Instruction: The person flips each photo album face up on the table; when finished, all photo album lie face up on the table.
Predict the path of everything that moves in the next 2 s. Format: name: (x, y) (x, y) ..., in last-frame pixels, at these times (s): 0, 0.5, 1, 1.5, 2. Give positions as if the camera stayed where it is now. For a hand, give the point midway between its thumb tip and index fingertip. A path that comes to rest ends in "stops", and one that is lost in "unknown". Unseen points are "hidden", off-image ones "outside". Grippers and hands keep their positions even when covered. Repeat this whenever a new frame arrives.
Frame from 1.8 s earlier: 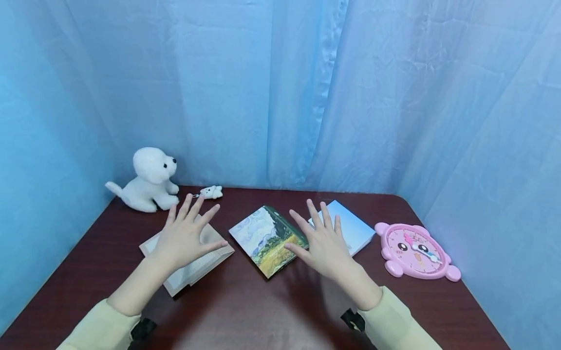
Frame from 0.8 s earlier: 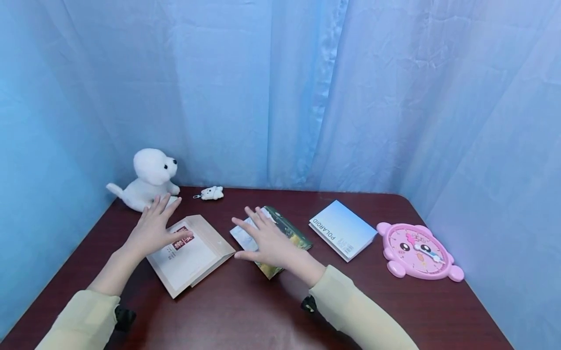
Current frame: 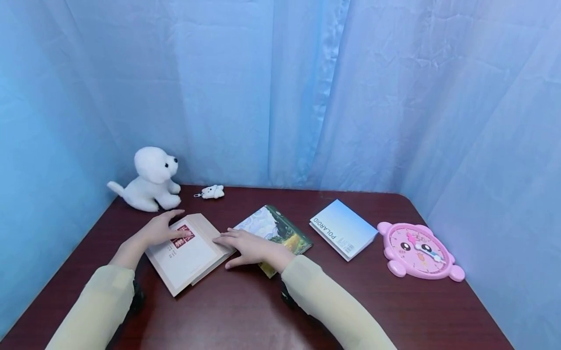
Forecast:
beige photo album with red Chinese characters: (188, 254) (188, 253) (188, 250) (193, 246) (195, 240)
left hand: (193, 221) (195, 222) (193, 216) (189, 210) (185, 201)
right hand: (225, 252) (224, 246) (221, 242) (219, 237) (217, 230)

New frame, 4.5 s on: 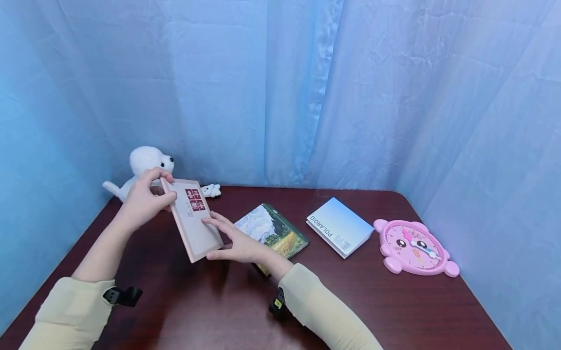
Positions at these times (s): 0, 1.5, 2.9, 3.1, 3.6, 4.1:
beige photo album with red Chinese characters: (194, 220) (186, 229) (180, 250) (180, 252) (184, 256) (188, 255)
left hand: (181, 187) (172, 201) (169, 231) (171, 232) (177, 238) (185, 228)
right hand: (212, 235) (218, 230) (214, 249) (215, 249) (221, 252) (226, 247)

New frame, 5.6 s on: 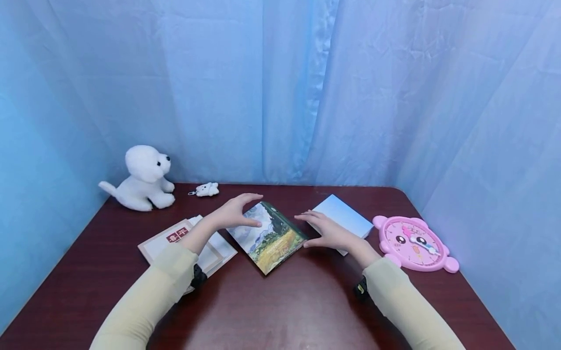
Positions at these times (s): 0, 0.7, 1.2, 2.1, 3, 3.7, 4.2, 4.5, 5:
photo album with landscape painting cover: (267, 237) (267, 237) (267, 237) (269, 236) (278, 236) (285, 225) (286, 219) (283, 220) (277, 222)
left hand: (267, 209) (270, 211) (273, 212) (271, 205) (272, 197) (271, 191) stops
right hand: (303, 230) (302, 232) (302, 233) (301, 231) (303, 229) (305, 225) (306, 226) (300, 235) (291, 239)

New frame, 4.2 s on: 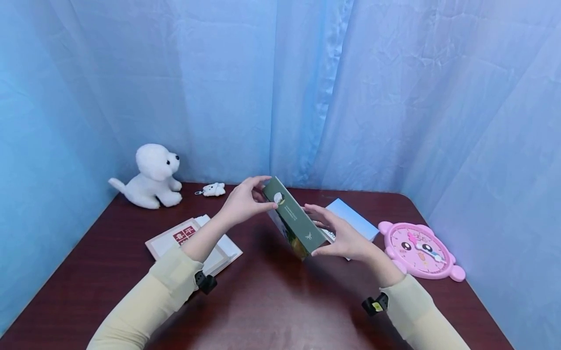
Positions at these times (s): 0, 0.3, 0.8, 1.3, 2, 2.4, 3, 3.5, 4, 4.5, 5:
photo album with landscape painting cover: (294, 221) (291, 222) (285, 224) (282, 225) (282, 227) (281, 226) (280, 225) (275, 225) (271, 226) (273, 229) (274, 232)
left hand: (279, 191) (278, 194) (277, 194) (276, 194) (271, 195) (266, 195) (264, 192) (257, 193) (256, 194) (258, 203) (259, 209)
right hand: (313, 229) (307, 238) (298, 241) (293, 242) (294, 242) (302, 228) (304, 223) (303, 223) (301, 227) (303, 230) (301, 232)

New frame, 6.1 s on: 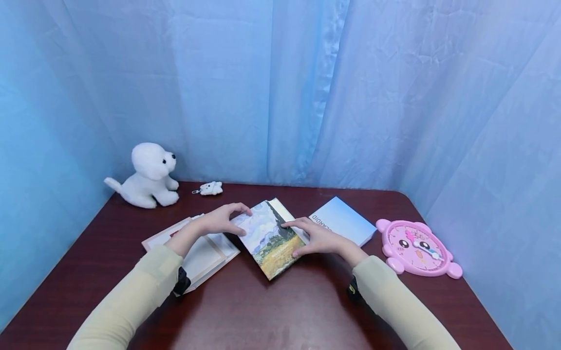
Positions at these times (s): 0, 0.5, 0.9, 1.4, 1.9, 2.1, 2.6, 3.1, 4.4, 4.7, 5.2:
blue and white Polaroid photo album: (344, 225) (344, 225) (344, 225) (344, 225) (344, 225) (344, 225) (344, 225) (344, 225) (339, 221) (338, 219) (334, 219)
left hand: (254, 223) (250, 227) (249, 227) (261, 214) (287, 210) (296, 213) (313, 217) (317, 223) (316, 227) (314, 225) (312, 221)
right hand: (291, 239) (289, 240) (290, 238) (302, 229) (331, 220) (342, 219) (361, 228) (366, 231) (363, 217) (362, 216) (358, 211)

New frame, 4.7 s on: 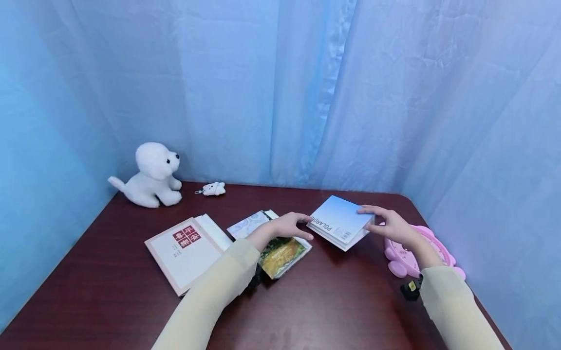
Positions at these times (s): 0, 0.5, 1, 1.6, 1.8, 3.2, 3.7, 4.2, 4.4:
blue and white Polaroid photo album: (342, 222) (338, 222) (335, 219) (333, 212) (334, 207) (332, 209) (331, 217) (330, 221) (331, 224)
left hand: (317, 227) (314, 223) (317, 216) (315, 198) (315, 192) (320, 192) (320, 197) (318, 201) (318, 203)
right hand: (365, 218) (360, 214) (360, 208) (356, 206) (355, 210) (344, 222) (341, 227) (342, 229) (342, 231)

